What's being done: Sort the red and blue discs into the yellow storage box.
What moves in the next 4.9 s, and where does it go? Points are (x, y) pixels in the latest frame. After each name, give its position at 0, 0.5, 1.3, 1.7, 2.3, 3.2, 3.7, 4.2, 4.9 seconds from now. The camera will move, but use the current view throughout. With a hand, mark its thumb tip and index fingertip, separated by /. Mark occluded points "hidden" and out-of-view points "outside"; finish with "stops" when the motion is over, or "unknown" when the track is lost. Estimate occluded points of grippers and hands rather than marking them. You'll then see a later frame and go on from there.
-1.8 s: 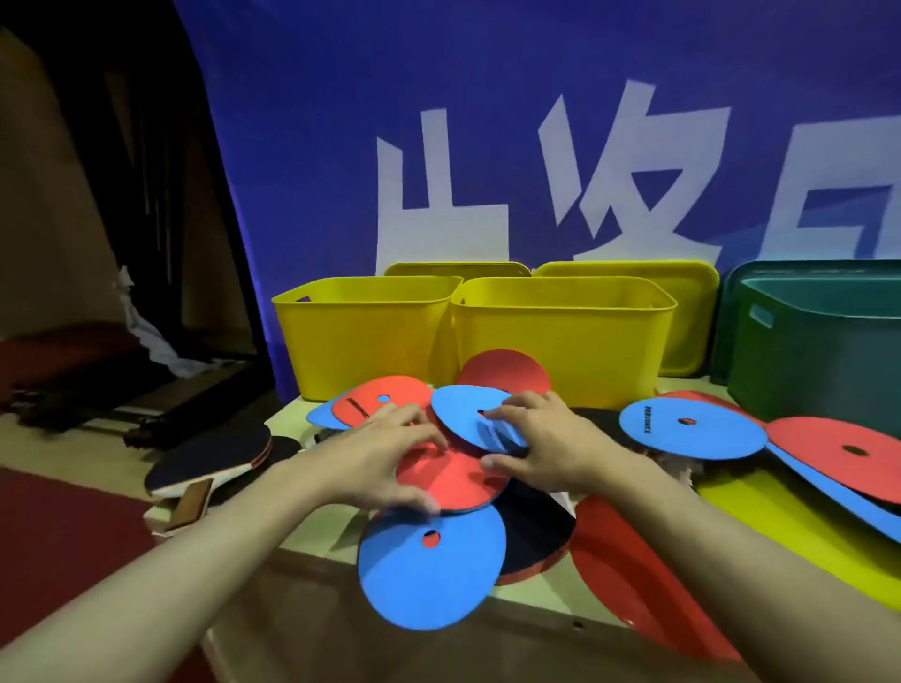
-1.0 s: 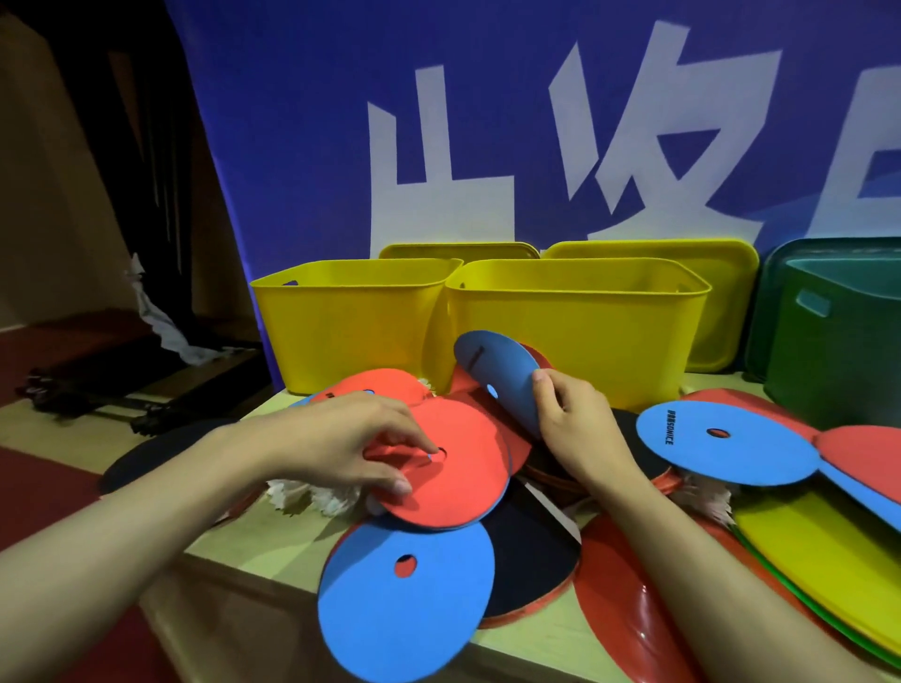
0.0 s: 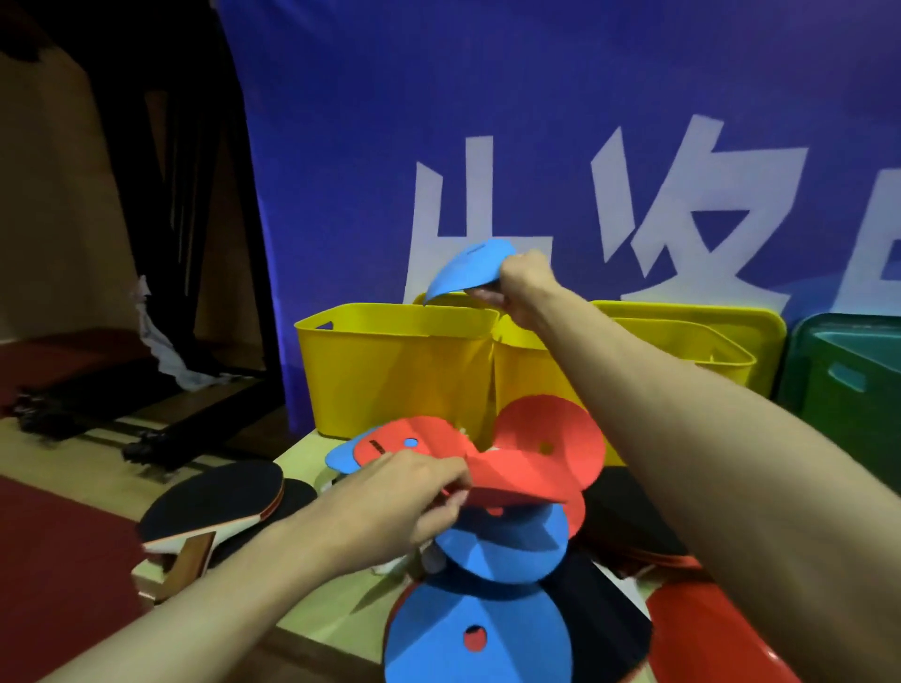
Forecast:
red flat disc: (510, 479) (471, 443) (384, 326) hidden hidden hidden hidden hidden hidden
blue flat disc: (503, 539) (503, 539) (505, 504) (516, 494) (420, 282) hidden hidden hidden hidden
red flat disc: (411, 439) (411, 439) (411, 439) (411, 439) (411, 439) (393, 264) hidden hidden hidden
red flat disc: (569, 507) (569, 507) (569, 507) (569, 507) (569, 507) (489, 477) (502, 404) (432, 272) hidden
blue flat disc: (345, 455) (345, 455) (345, 455) (345, 455) (345, 455) (345, 455) (345, 455) (391, 440) (384, 347)
left hand: (470, 496)/(465, 497) (429, 433)/(430, 434) (374, 310)/(365, 315) (376, 319)/(379, 330) (385, 420)/(385, 410) (335, 253)/(345, 283) (386, 305)/(369, 330) (393, 465)/(400, 430) (364, 304)/(353, 322)
right hand: (498, 271)/(487, 274) (504, 324)/(491, 333) (502, 486)/(523, 463) (531, 453)/(538, 459) (457, 288)/(458, 293) (485, 535)/(476, 471) (503, 374)/(520, 395) (466, 268)/(458, 282) (490, 479)/(464, 460)

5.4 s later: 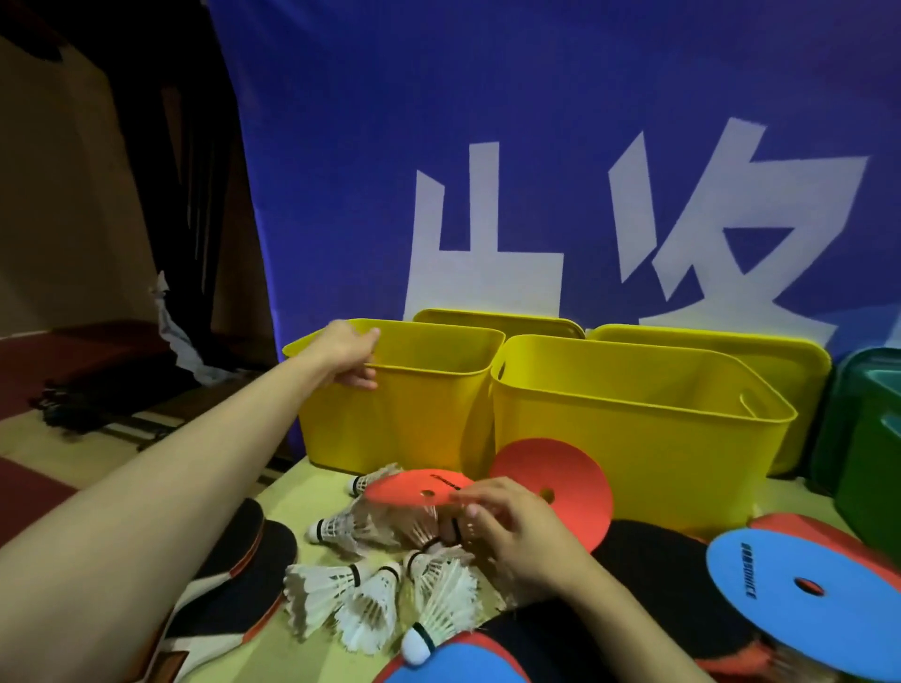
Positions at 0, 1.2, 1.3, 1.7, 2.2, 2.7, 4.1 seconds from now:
red flat disc: (556, 489) (556, 489) (556, 489) (604, 535) (564, 383) hidden hidden
stacked blue and red discs: (453, 663) (453, 663) (453, 663) (453, 663) (453, 663) (453, 663) (573, 508)
left hand: (378, 332)/(372, 350) (474, 471)/(477, 477) (504, 472)/(489, 459) (521, 468)/(490, 474) (451, 351)/(440, 364) (433, 375)/(433, 403) (521, 433)/(524, 436)
right hand: (468, 508)/(450, 496) (569, 431)/(553, 453) (609, 461)/(592, 482) (687, 510)/(662, 531) (656, 511)/(638, 529) (531, 599)/(543, 599) (593, 440)/(588, 425)

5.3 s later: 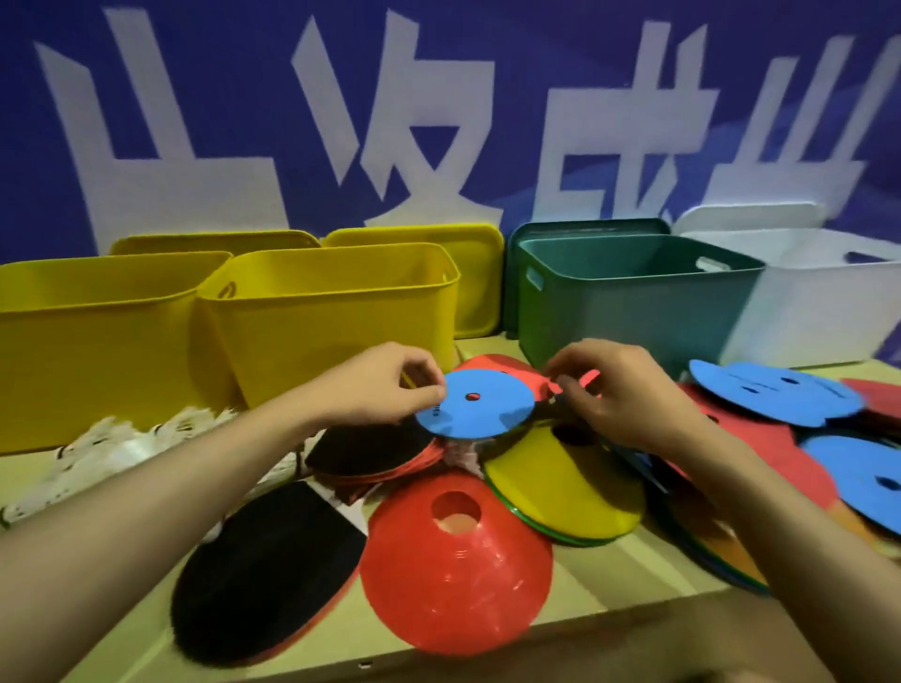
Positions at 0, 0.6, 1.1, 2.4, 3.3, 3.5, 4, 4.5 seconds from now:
blue flat disc: (474, 403) (461, 352) (328, 301) hidden hidden hidden hidden hidden
blue flat disc: (636, 462) (577, 425) (501, 371) (48, 282) hidden hidden hidden hidden
red flat disc: (504, 369) (504, 369) hidden hidden (522, 388) (522, 368) (439, 296) (180, 330)
red flat disc: (586, 394) (586, 394) hidden hidden (592, 398) (586, 399) (568, 327) (346, 299)
left hand: (448, 390)/(443, 391) (472, 313)/(453, 343) (267, 254)/(285, 289) (52, 393)/(82, 409) (495, 381)/(532, 356) (521, 363)/(524, 356) (410, 273)/(421, 268) (127, 313)/(139, 311)
right hand: (562, 379)/(546, 375) (582, 454)/(568, 396) (517, 321)/(534, 366) (78, 267)/(97, 308) (599, 457)/(597, 401) (626, 447)/(606, 400) (623, 335)/(593, 311) (372, 290)/(349, 275)

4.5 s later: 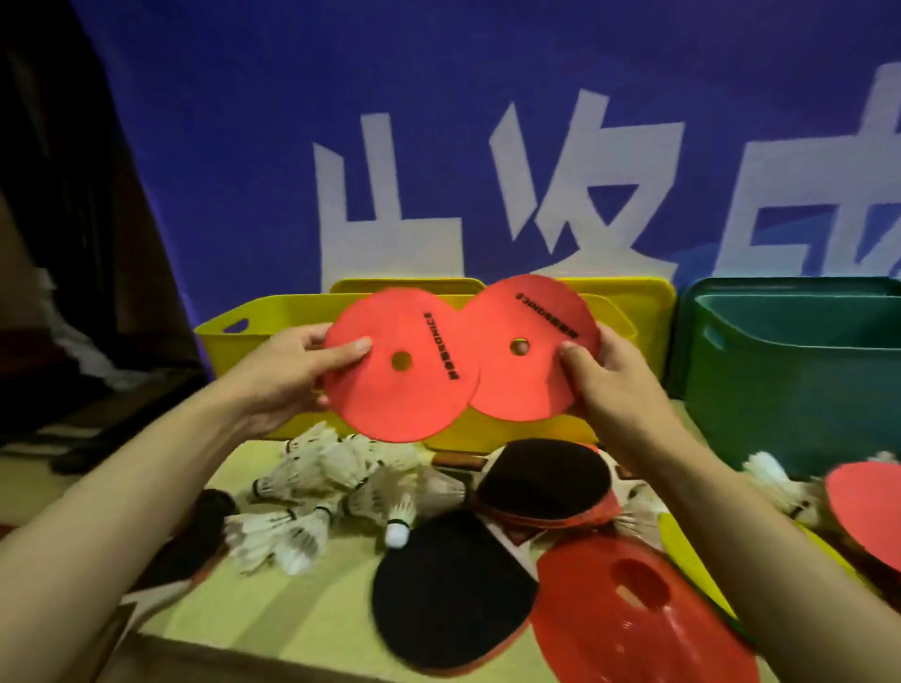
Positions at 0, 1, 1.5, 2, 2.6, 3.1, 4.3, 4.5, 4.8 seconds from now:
red flat disc: (867, 500) (867, 500) (867, 500) (867, 500) outside (580, 350) (287, 297) hidden hidden
red flat disc: outside outside outside outside outside (683, 401) hidden hidden hidden
left hand: (374, 347)/(378, 346) (281, 385)/(296, 400) (521, 442)/(534, 439) (850, 546)/(894, 498) outside (543, 344)/(558, 345) (248, 297)/(259, 305) (278, 309)/(292, 324) (430, 351)/(448, 377)
right hand: (563, 344)/(545, 328) (338, 351)/(329, 359) (695, 464)/(663, 472) outside outside (811, 370)/(765, 377) (361, 439)/(347, 453) (411, 441)/(394, 458) (575, 445)/(548, 455)

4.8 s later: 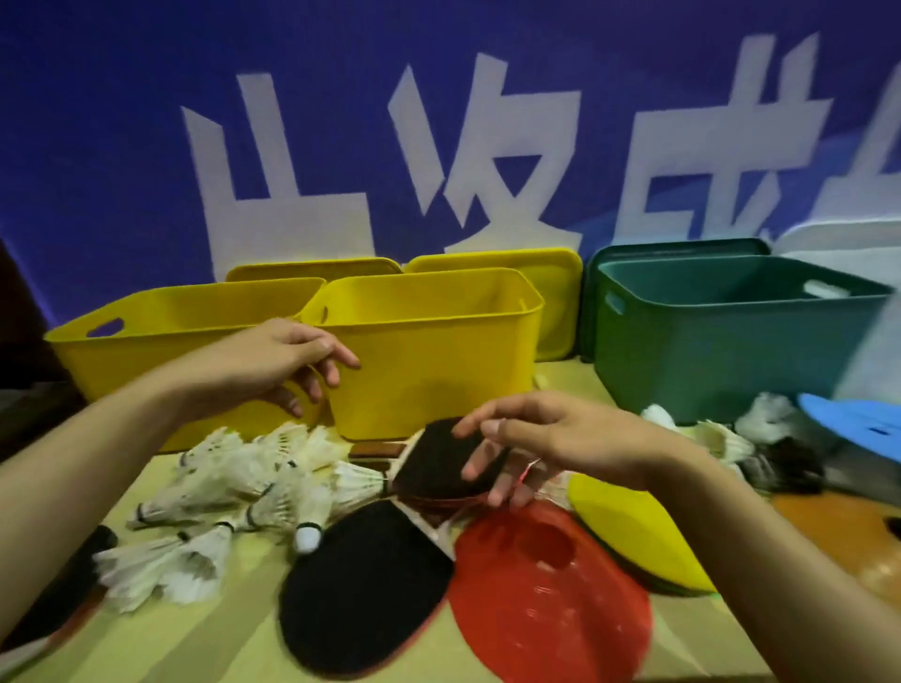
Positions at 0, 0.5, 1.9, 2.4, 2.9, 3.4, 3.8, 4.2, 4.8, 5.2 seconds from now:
blue flat disc: (855, 425) (855, 425) (655, 276) (272, 303) hidden hidden hidden hidden hidden hidden
blue flat disc: hidden hidden (867, 271) (458, 392) (290, 313) hidden hidden hidden hidden hidden
left hand: (333, 339)/(356, 365) (717, 408)/(724, 411) (711, 222)/(704, 238) (215, 303)/(222, 289) (196, 361)/(216, 373) (220, 411)/(234, 426) (562, 400)/(569, 419) outside outside outside
right hand: (487, 423)/(462, 436) outside outside (506, 368)/(491, 376) (318, 304)/(316, 307) (364, 354)/(354, 376) (808, 419)/(783, 432) outside outside outside

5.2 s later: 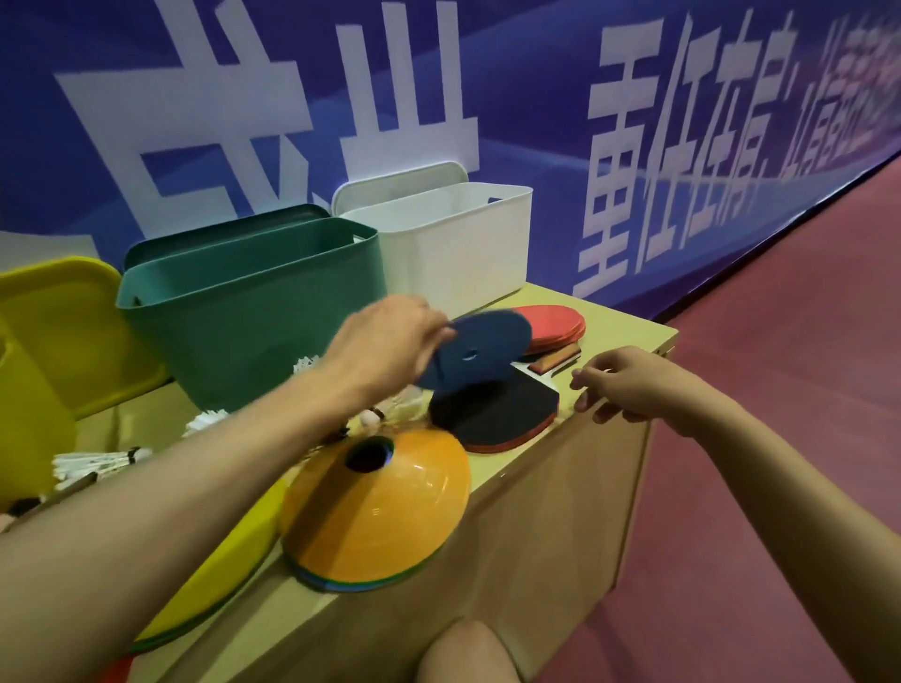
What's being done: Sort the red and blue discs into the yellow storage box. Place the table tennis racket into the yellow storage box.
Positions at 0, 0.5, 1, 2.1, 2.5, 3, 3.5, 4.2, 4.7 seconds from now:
blue flat disc: (474, 351) outside hidden hidden hidden hidden hidden hidden hidden
left hand: (456, 329)/(445, 337) outside unknown
right hand: (575, 369)/(573, 387) (213, 402)/(214, 428) outside outside outside outside outside outside outside

